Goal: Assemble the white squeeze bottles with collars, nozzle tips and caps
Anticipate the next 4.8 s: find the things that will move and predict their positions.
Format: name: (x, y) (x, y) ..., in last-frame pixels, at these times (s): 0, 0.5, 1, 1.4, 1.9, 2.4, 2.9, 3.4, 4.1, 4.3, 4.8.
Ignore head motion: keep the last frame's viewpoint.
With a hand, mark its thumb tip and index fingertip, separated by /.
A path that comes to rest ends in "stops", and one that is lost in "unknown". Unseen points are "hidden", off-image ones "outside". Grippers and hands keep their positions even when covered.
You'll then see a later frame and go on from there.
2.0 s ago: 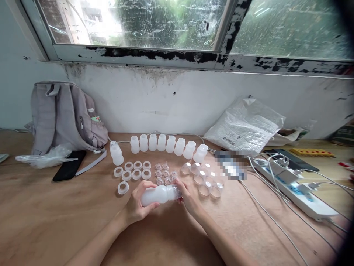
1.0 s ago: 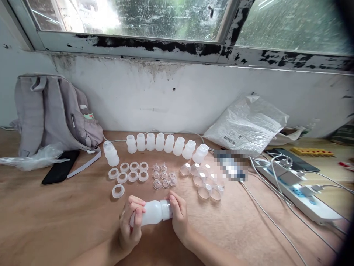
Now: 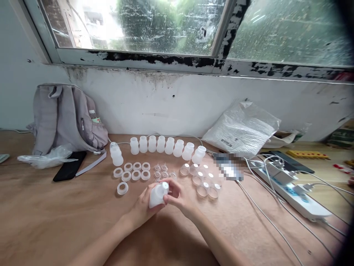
white squeeze bottle with collar and nozzle: (157, 197) (155, 193) (141, 161) (126, 150) stops
clear dome cap: (164, 188) (155, 183) (138, 148) (125, 140) stops
white collar ring: (145, 175) (145, 175) (145, 175) (145, 175) (145, 175) (147, 177) (157, 183) (157, 186) (161, 190) (160, 190) (162, 192)
clear nozzle tip: (174, 182) (174, 182) (174, 182) (174, 182) (174, 182) (174, 182) (164, 184) (162, 192) (162, 191) (160, 191) (162, 194)
left hand: (162, 205)/(161, 186) (157, 194)/(152, 176) (143, 151)/(139, 146) (131, 141)/(126, 138) (129, 141)/(127, 134) (150, 178)/(149, 179) (154, 180)/(156, 184) (153, 179)/(155, 186) (164, 191)/(164, 184) (162, 190)/(163, 182) (162, 190)/(164, 187)
right hand: (163, 197)/(160, 185) (176, 183)/(174, 179) (175, 181)/(176, 183) (175, 187)/(174, 184) (174, 187)/(174, 183) (175, 183)/(177, 179) (167, 188)/(163, 184) (166, 191)/(166, 193) (165, 187)/(164, 186) stops

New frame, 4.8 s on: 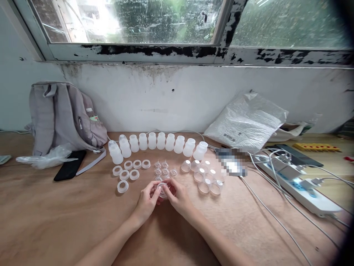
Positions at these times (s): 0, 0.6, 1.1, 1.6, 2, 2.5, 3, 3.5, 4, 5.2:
white collar ring: (162, 189) (161, 194) (162, 194) (163, 192) (164, 191) (163, 191) (164, 189) (160, 189) (155, 185) (161, 180)
clear nozzle tip: (162, 191) (161, 192) (162, 192) (163, 193) (164, 194) (163, 193) (164, 191) (161, 191) (160, 186) (167, 181)
left hand: (162, 187)/(164, 185) (162, 190)/(162, 192) (161, 192)/(161, 192) (161, 191)/(162, 189) (162, 196)/(164, 188) (162, 197)/(163, 191) (161, 193)/(163, 188) (157, 191)/(160, 186) (155, 183)/(158, 184) (153, 171)/(150, 164)
right hand: (164, 185)/(162, 185) (163, 189)/(163, 192) (163, 189)/(163, 191) (164, 188)/(163, 189) (166, 190)/(166, 189) (168, 192)/(167, 191) (167, 190)/(169, 191) (163, 190)/(164, 191) (161, 187)/(161, 193) (171, 181)/(170, 187)

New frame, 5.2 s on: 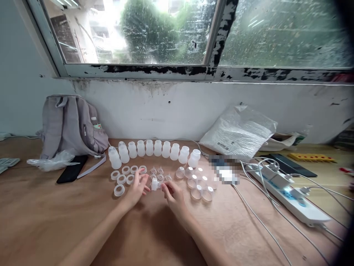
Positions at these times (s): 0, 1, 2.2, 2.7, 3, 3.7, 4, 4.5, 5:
white squeeze bottle: (133, 150) (134, 155) (140, 187) (146, 189) (144, 190) (145, 191) (147, 194) (148, 196) (148, 197)
white collar ring: (155, 185) (163, 178) (157, 183) (159, 182) (155, 187) (155, 188) (156, 190) (157, 193) (158, 193)
clear nozzle tip: (160, 185) (168, 178) (162, 183) (163, 181) (160, 186) (159, 187) (161, 189) (163, 192) (163, 193)
left hand: (147, 175)/(145, 169) (137, 157)/(135, 156) (143, 189)/(141, 176) (147, 196)/(148, 181) (147, 197)/(148, 182) (147, 197)/(148, 183) (150, 202)/(150, 186) (151, 204)/(152, 187) (151, 205)/(151, 188)
right hand: (163, 185)/(162, 191) (171, 180)/(168, 183) (165, 181)/(164, 183) (166, 180)/(165, 182) (163, 183)/(162, 184) (155, 195)/(156, 181) (155, 193)/(158, 184) (160, 195)/(158, 186) (157, 199)/(157, 191)

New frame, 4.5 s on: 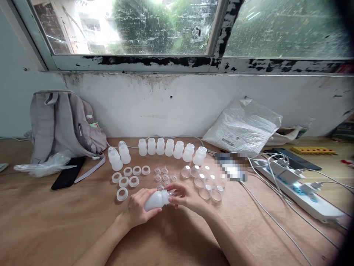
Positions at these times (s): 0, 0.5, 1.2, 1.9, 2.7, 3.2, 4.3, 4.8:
white squeeze bottle: (155, 200) (155, 201) (155, 198) (162, 229) (162, 223) (163, 218) (162, 210) (154, 194)
white collar ring: (165, 197) (166, 197) (164, 192) (169, 203) (168, 202) (168, 202) (168, 198) (169, 187)
clear nozzle tip: (171, 195) (171, 197) (169, 188) (173, 198) (173, 197) (172, 198) (172, 193) (174, 185)
left hand: (159, 210)/(158, 191) (159, 211)/(158, 191) (161, 207)/(159, 193) (170, 231)/(173, 221) (170, 228)/(171, 221) (168, 226)/(169, 212) (167, 216)/(165, 198) (156, 198)/(151, 186)
right hand: (169, 200)/(165, 189) (165, 204)/(164, 194) (167, 197)/(162, 186) (165, 204)/(162, 199) (164, 200)/(165, 201) (161, 200)/(164, 201) (163, 197)/(164, 190) (174, 183)/(171, 183)

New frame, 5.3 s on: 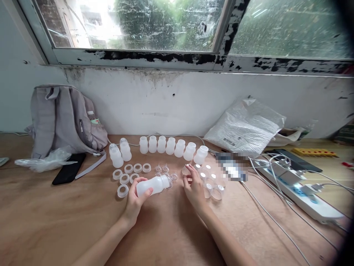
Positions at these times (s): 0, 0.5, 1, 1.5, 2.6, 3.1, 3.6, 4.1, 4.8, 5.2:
white squeeze bottle: (150, 186) (151, 186) (150, 185) (154, 193) (148, 187) (155, 196) (158, 200) (158, 202) (160, 199) (158, 202)
white collar ring: (165, 181) (166, 182) (164, 181) (170, 189) (165, 183) (172, 194) (175, 202) (174, 206) (171, 189) (158, 196)
clear nozzle tip: (170, 180) (171, 180) (170, 179) (176, 188) (171, 181) (178, 194) (181, 203) (180, 206) (176, 185) (158, 191)
clear dome cap: (186, 170) (185, 174) (178, 175) (178, 187) (173, 181) (181, 194) (184, 203) (182, 206) (176, 186) (158, 193)
left hand: (151, 188)/(147, 182) (151, 188)/(147, 181) (150, 187)/(147, 180) (157, 201)/(151, 191) (150, 193)/(144, 183) (155, 206)/(151, 194) (156, 211)/(153, 199) (159, 213)/(153, 200) (156, 202)/(159, 195) (160, 212)/(157, 197)
right hand: (185, 175)/(185, 166) (186, 176)/(185, 166) (186, 172)/(184, 170) (179, 175)/(182, 186) (176, 183)/(175, 175) (180, 175)/(173, 185) (175, 181)/(172, 193) (171, 186)/(172, 197) (178, 178)/(174, 183) (167, 189)/(163, 192)

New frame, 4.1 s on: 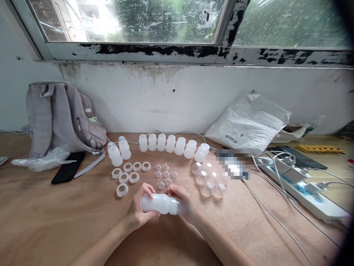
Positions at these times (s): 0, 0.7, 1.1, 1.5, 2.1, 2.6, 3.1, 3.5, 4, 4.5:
white squeeze bottle: (157, 203) (159, 198) (157, 201) (159, 202) (156, 191) (135, 148) stops
white collar ring: (174, 206) (171, 187) (157, 194) (159, 194) (152, 176) (133, 140) stops
clear nozzle tip: (180, 207) (175, 184) (157, 190) (160, 188) (151, 169) hidden hidden hidden (132, 136) (132, 136)
clear dome cap: (181, 208) (175, 185) (157, 192) (160, 190) (151, 172) (132, 137) stops
left hand: (158, 212)/(152, 199) (156, 201)/(158, 194) (160, 211)/(157, 197) (157, 210)/(146, 206) (156, 177)/(153, 167) (139, 137)/(132, 133) (136, 136)/(130, 134) (136, 138)/(131, 134) (148, 162)/(148, 156) (148, 185)/(151, 180)
right hand: (171, 186)/(172, 196) (178, 177)/(174, 183) (167, 189)/(162, 192) (174, 181)/(171, 184) (183, 175)/(180, 177) (184, 174)/(182, 177) (183, 175)/(180, 178) (187, 173)/(184, 175) (250, 165)/(245, 161) (233, 170)/(232, 166)

